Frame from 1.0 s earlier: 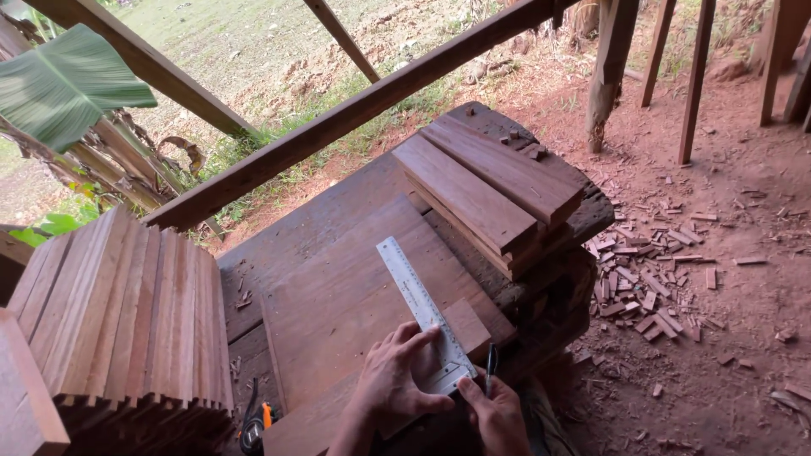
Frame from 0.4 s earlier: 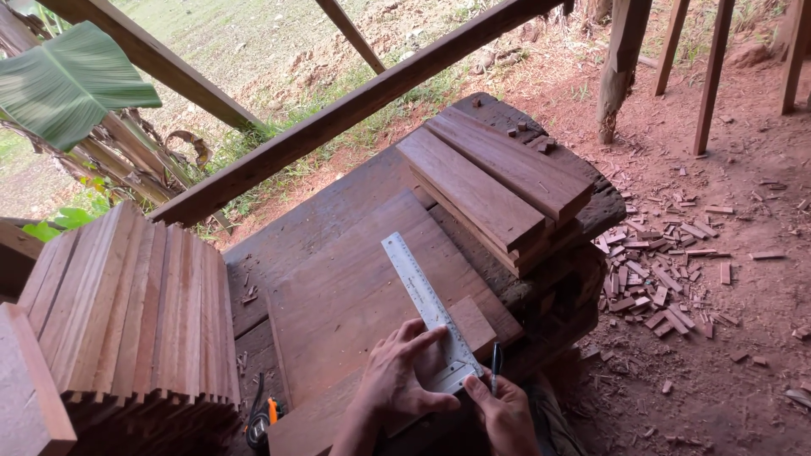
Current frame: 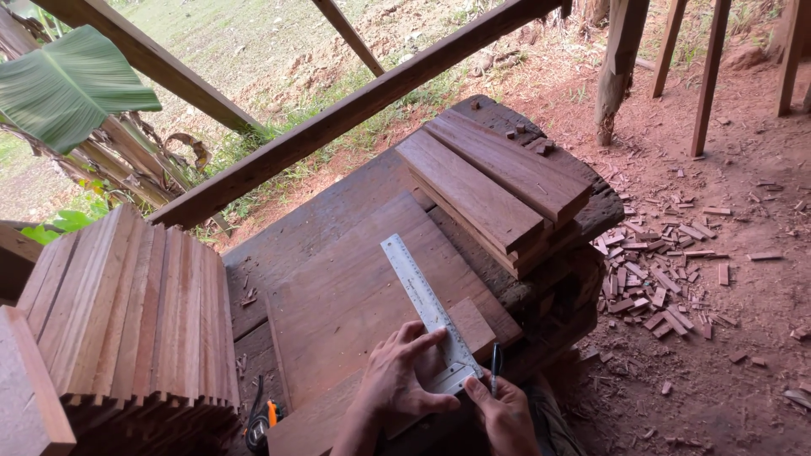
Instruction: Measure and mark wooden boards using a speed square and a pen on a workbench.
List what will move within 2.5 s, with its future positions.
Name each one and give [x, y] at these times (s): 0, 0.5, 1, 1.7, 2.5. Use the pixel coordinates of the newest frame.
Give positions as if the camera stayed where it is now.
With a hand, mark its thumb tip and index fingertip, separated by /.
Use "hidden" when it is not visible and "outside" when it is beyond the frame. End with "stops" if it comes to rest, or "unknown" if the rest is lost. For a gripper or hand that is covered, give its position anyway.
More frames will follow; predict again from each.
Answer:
dark pen: [494, 369] [493, 369] [493, 370] [556, 371] [496, 335]
right hand: [472, 383]/[459, 372] [472, 383]/[458, 372] [472, 383]/[458, 374] [561, 352]/[520, 369] [483, 346]/[486, 350]

